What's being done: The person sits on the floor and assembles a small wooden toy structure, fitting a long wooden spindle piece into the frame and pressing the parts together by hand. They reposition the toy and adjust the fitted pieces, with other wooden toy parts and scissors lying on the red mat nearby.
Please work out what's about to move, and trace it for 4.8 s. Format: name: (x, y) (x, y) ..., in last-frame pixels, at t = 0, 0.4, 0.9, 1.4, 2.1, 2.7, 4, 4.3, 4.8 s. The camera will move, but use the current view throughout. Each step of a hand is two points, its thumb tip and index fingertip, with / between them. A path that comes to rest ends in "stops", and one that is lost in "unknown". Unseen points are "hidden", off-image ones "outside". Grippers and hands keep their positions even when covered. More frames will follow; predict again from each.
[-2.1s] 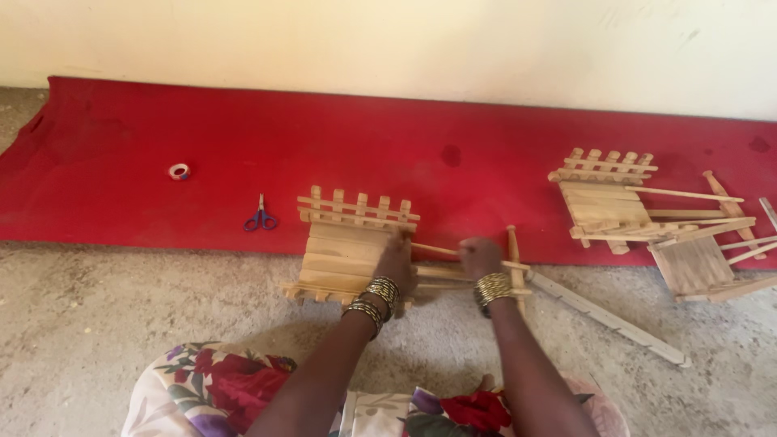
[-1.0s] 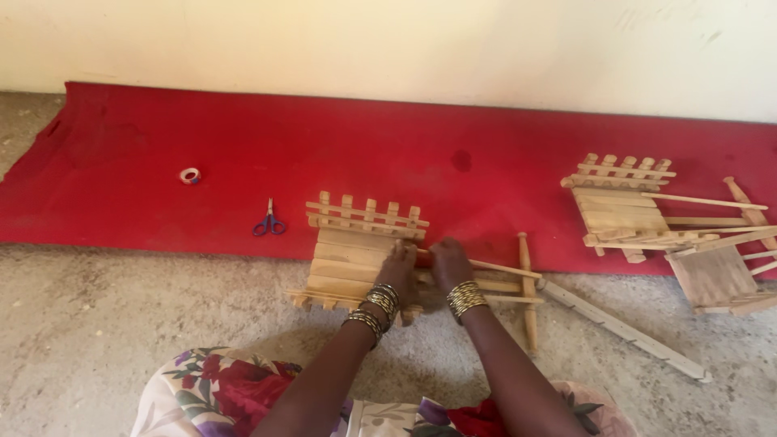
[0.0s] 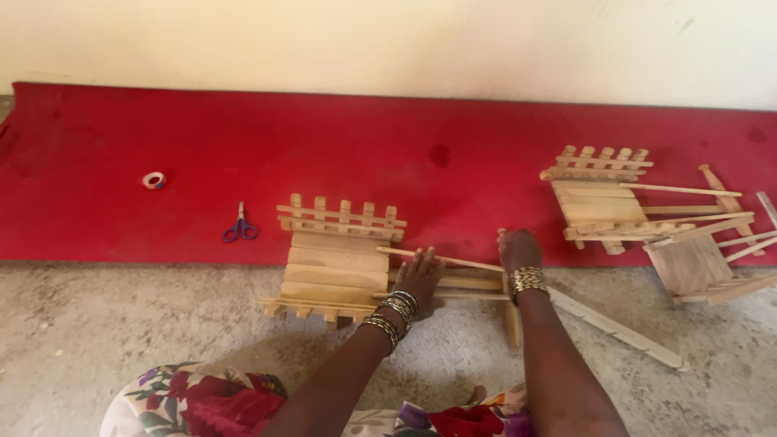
left hand: (444, 302)/(441, 260) (404, 312)/(402, 275) (379, 280)/(370, 279) (366, 278)/(350, 279) (333, 245)/(326, 228) (363, 274)/(355, 270) (396, 286)/(388, 282) stops
right hand: (494, 232)/(498, 241) (502, 243)/(514, 249) (429, 284)/(433, 279) (403, 259)/(401, 258) (334, 260)/(342, 261) (416, 264)/(411, 259) (453, 272)/(452, 274) (444, 271)/(442, 274) (500, 267)/(516, 268)

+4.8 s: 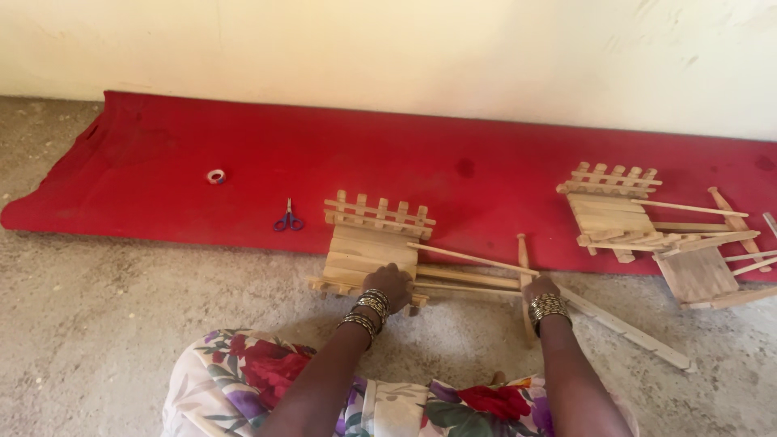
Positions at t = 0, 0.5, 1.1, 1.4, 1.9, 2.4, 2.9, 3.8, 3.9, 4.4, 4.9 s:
wooden toy bullock cart with spindle yoke: (407, 267) (408, 251) (393, 239) (358, 228) (323, 212) (314, 193) (308, 181) (315, 186) stops
left hand: (412, 285)/(407, 281) (411, 263)/(406, 270) (506, 213)/(497, 207) (459, 157)/(455, 175) (402, 162)/(417, 173) (404, 158)/(418, 173) (411, 155)/(430, 170) (403, 143)/(422, 176) (399, 141)/(419, 173) (383, 140)/(404, 155) (390, 146)/(401, 168)
right hand: (516, 278)/(531, 280) (550, 250)/(543, 251) (526, 202)/(522, 203) (501, 164)/(493, 160) (450, 146)/(449, 135) (438, 140)/(437, 143) (435, 158)/(440, 156) (404, 178)/(413, 171) (397, 198)/(401, 192) (383, 205)/(372, 202) (450, 111)/(450, 113)

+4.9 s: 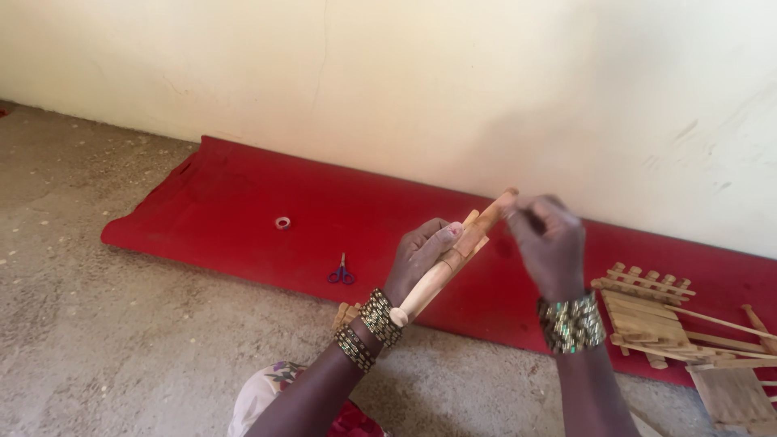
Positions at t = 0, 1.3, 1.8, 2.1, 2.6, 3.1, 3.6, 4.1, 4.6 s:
wooden toy bullock cart with spindle yoke: (422, 277) (418, 270) (413, 268) (411, 268) (408, 265) (405, 263) (407, 259) (405, 255) (408, 252)
left hand: (454, 229)/(459, 249) (424, 217)/(436, 233) (416, 214)/(424, 234) (408, 213)/(413, 237) (403, 206)/(413, 229) (402, 200)/(412, 222) (399, 195)/(416, 209) (396, 190)/(415, 206) (406, 188)/(423, 199)
right hand: (508, 205)/(507, 206) (466, 230)/(462, 217) (486, 188)/(484, 180) (461, 214)/(459, 205) (457, 232)/(456, 227) (430, 258)/(431, 249) (427, 259)/(428, 252) (424, 261)/(429, 255) (432, 252)/(427, 247)

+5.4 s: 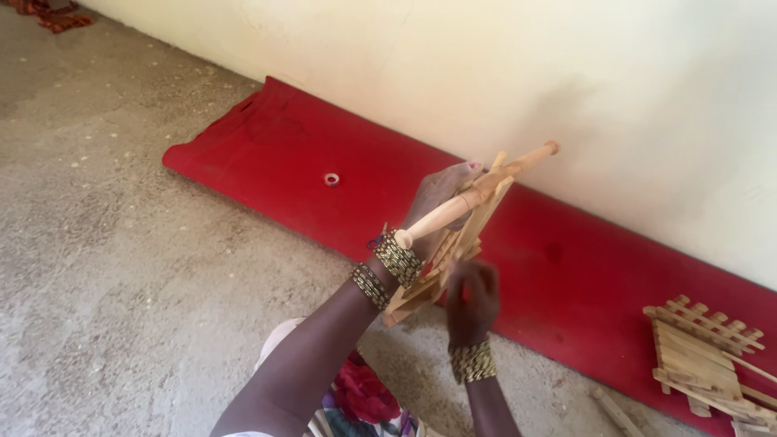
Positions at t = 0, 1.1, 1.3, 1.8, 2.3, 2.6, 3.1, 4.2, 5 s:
left hand: (472, 168)/(485, 181) (464, 162)/(480, 174) (461, 159)/(479, 182) (459, 159)/(477, 181) (462, 172)/(474, 169) (468, 170)/(478, 164) (464, 163)/(480, 176) (467, 163)/(483, 179) (467, 179)/(470, 167)
right hand: (458, 269)/(456, 262) (437, 296)/(437, 290) (443, 291)/(444, 284) (459, 268)/(460, 260) (471, 233)/(478, 231) (438, 275)/(439, 272) (418, 285)/(424, 281) (409, 299)/(418, 297) (487, 228)/(506, 221)

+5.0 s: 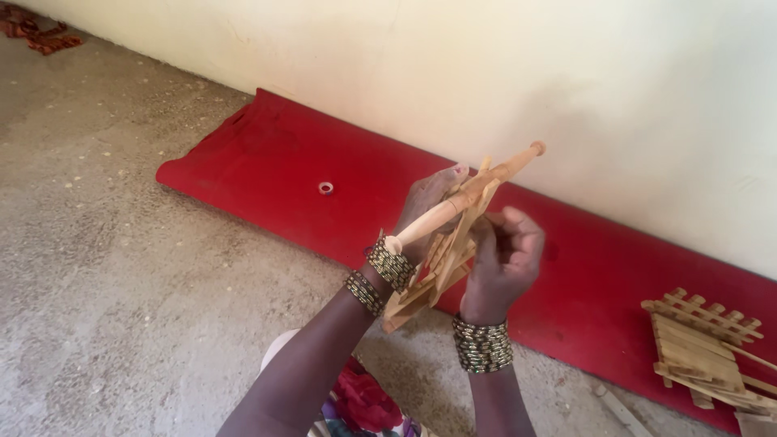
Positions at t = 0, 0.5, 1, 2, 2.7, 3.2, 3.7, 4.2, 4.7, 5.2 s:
left hand: (458, 183)/(461, 171) (464, 193)/(463, 177) (447, 165)/(460, 184) (448, 162)/(451, 191) (447, 168)/(452, 199) (460, 186)/(463, 169) (453, 161)/(474, 180) (448, 216)/(438, 204) (437, 266)/(436, 256) (433, 267)/(431, 256)
right hand: (482, 230)/(501, 222) (475, 230)/(495, 225) (451, 280)/(462, 277) (458, 275)/(471, 270) (456, 275)/(459, 278) (439, 307)/(446, 307) (402, 318)/(405, 318) (447, 289)/(452, 286) (446, 276)/(449, 274) (446, 274)/(450, 272)

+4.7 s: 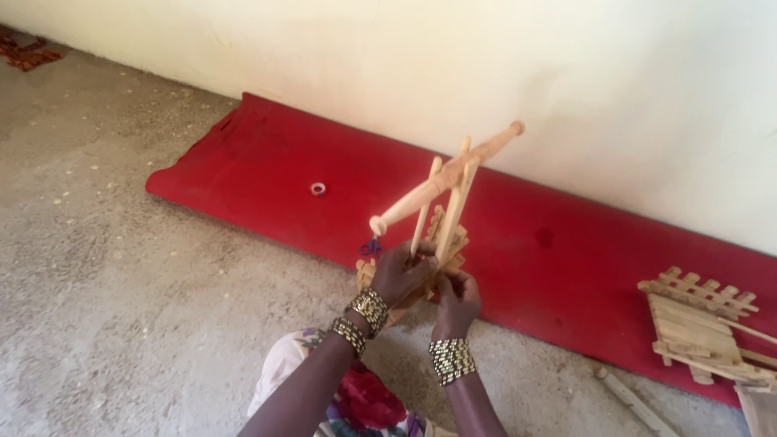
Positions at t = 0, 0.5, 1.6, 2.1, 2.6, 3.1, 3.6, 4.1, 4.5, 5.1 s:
left hand: (434, 260)/(432, 250) (429, 261)/(427, 250) (432, 274)/(421, 256) (436, 268)/(427, 253) (452, 213)/(454, 209) (458, 193)/(449, 169) (453, 211)/(445, 168) (471, 205)/(472, 186) (474, 208)/(476, 188) (478, 213)/(477, 189)
right hand: (444, 270)/(447, 267) (443, 267)/(447, 265) (451, 266)/(456, 264) (439, 270)/(442, 270) (457, 235)/(466, 232) (471, 204)/(485, 203) (467, 194)/(482, 191) (448, 215)/(454, 213) (437, 226)/(445, 223) (431, 237)/(440, 233)

